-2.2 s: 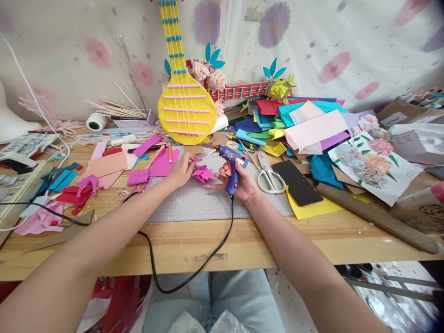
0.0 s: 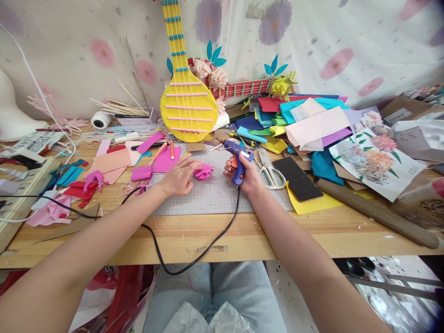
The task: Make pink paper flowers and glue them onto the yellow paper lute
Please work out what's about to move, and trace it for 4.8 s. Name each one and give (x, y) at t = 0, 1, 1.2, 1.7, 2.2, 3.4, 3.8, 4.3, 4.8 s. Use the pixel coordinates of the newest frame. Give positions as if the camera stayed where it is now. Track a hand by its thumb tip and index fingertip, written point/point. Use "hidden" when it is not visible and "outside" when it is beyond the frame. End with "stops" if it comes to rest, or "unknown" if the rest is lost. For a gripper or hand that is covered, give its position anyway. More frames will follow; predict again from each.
blue hot glue gun: (237, 157) (240, 157) (241, 157) (244, 159) (245, 158) (245, 158) (241, 158) (241, 159) (236, 172)
pink paper flower: (203, 171) (196, 171) (194, 170) (191, 169) (201, 165) stops
folded pink paper piece: (142, 173) (142, 173) (142, 173) (142, 173) (142, 173) (142, 173) (145, 175) (130, 166) (177, 184)
left hand: (188, 180)/(205, 162) (187, 163)/(188, 151) (182, 157)/(179, 145) (177, 163)/(185, 142) (194, 167)/(186, 146) (133, 164)/(135, 167) (148, 179)/(150, 171) (128, 163)/(130, 163) (181, 178)/(178, 174)
right hand: (239, 153)/(234, 159) (241, 151)/(236, 158) (242, 152)/(237, 158) (244, 151)/(240, 157) (245, 151)/(239, 157) (237, 156)/(237, 162) (234, 162)/(238, 165) (234, 164)/(238, 164) (227, 155)/(232, 147)

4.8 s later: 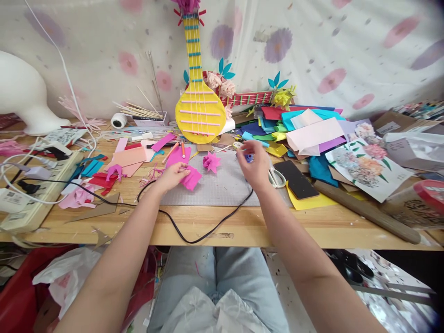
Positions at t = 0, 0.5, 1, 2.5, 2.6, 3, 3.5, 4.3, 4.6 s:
folded pink paper piece: (191, 178) (203, 195) (203, 188) (195, 179) (193, 178) (189, 176) (189, 179) (192, 183) (191, 182)
white-handled scissors: (276, 176) (276, 176) (276, 176) (278, 162) (289, 158) hidden hidden (216, 183) (217, 183)
left hand: (194, 172)/(190, 170) (206, 185)/(202, 180) (206, 185)/(201, 180) (201, 177)/(193, 174) (198, 175)/(191, 172) (194, 173)/(185, 170) (194, 176)/(188, 170) (198, 179)/(193, 173) (198, 179)/(195, 174)
right hand: (236, 154)/(240, 147) (203, 187)/(206, 178) (207, 182)/(210, 175) (275, 165)/(281, 165) (284, 155)/(291, 155) unknown

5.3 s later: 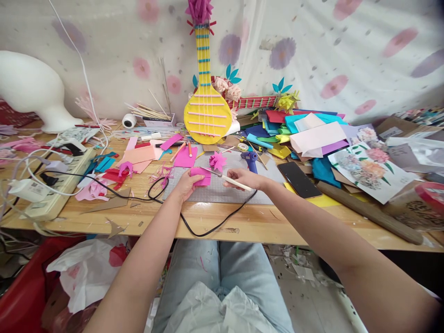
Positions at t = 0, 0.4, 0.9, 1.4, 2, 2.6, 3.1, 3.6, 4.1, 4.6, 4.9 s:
left hand: (206, 176)/(203, 172) (204, 168)/(201, 168) (203, 170)/(201, 169) (205, 172)/(203, 171) (205, 173)/(204, 170) (208, 175)/(205, 173) (204, 170)/(202, 170) (207, 174)/(203, 172) (207, 176)/(204, 174) (207, 175)/(204, 173) (201, 168)/(198, 166)
right hand: (222, 187)/(232, 182) (219, 184)/(229, 182) (221, 185)/(232, 182) (219, 187)/(228, 186) (219, 186)/(228, 184) (221, 186)/(231, 184) (220, 184)/(230, 182) (220, 186)/(230, 184) (223, 189)/(232, 183) (223, 187)/(232, 184) (226, 177)/(231, 183)

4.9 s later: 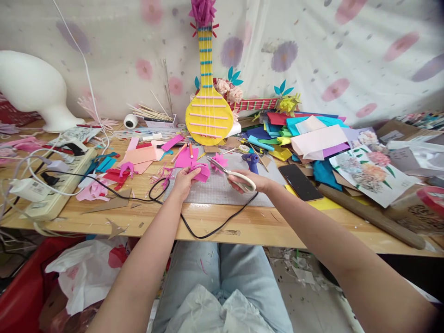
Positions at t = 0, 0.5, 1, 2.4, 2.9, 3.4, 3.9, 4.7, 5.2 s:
folded pink paper piece: (201, 173) (204, 172) hidden (186, 158) (195, 163) (196, 163) (198, 165) (201, 169) (204, 171)
white-handled scissors: (230, 174) (218, 164) (194, 173) (225, 179) (218, 176) (219, 176) (223, 178) stops
left hand: (202, 169)/(200, 167) (204, 170)/(202, 167) (203, 170)/(205, 172) (191, 164)/(189, 164) (200, 168)/(197, 166) (202, 168)/(198, 167) (201, 170)/(198, 168) (204, 174)/(202, 172) (206, 176)/(205, 174)
right hand: (228, 179)/(233, 184) (205, 174)/(215, 166) (204, 176)/(206, 173) (218, 186)/(225, 185) (209, 182)/(219, 184) (213, 179)/(219, 182) (216, 185)/(227, 183) stops

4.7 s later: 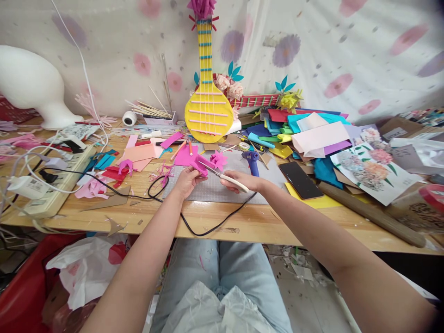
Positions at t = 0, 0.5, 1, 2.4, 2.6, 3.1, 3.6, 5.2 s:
white-handled scissors: (223, 177) (222, 177) (222, 176) (196, 153) (219, 162) (223, 171) (222, 172) (274, 150)
right hand: (218, 183)/(227, 183) (217, 183)/(225, 182) (216, 183)/(226, 182) (191, 161)/(203, 157) (211, 171)/(219, 164) (218, 179)/(229, 179) (217, 182)/(227, 180) (264, 149)/(272, 152)

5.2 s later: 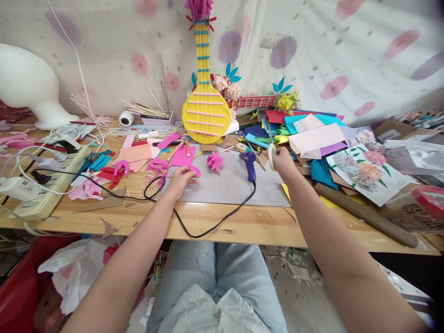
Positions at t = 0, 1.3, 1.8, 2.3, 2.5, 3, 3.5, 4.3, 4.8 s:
blue hot glue gun: (249, 164) (255, 163) (257, 161) (257, 161) (257, 161) (258, 161) (258, 161) (257, 161) (265, 155)
folded pink paper piece: (194, 171) (180, 172) stops
white-handled scissors: (271, 151) hidden hidden hidden hidden hidden hidden (272, 171) (272, 171)
left hand: (198, 171)/(194, 172) (178, 167)/(178, 165) (178, 175)/(179, 171) (178, 174)/(179, 173) (178, 173)/(179, 175) (176, 173)/(176, 174) (175, 168)/(176, 168) (179, 174)/(176, 151) (197, 164)/(191, 155)
right hand: (261, 150)/(269, 153) (255, 162)/(256, 160) (246, 165)/(251, 163) (246, 166)/(251, 163) (246, 165)/(251, 163) (247, 165)/(251, 163) (247, 165)/(251, 164) (246, 165)/(250, 165) (251, 159)/(253, 162)

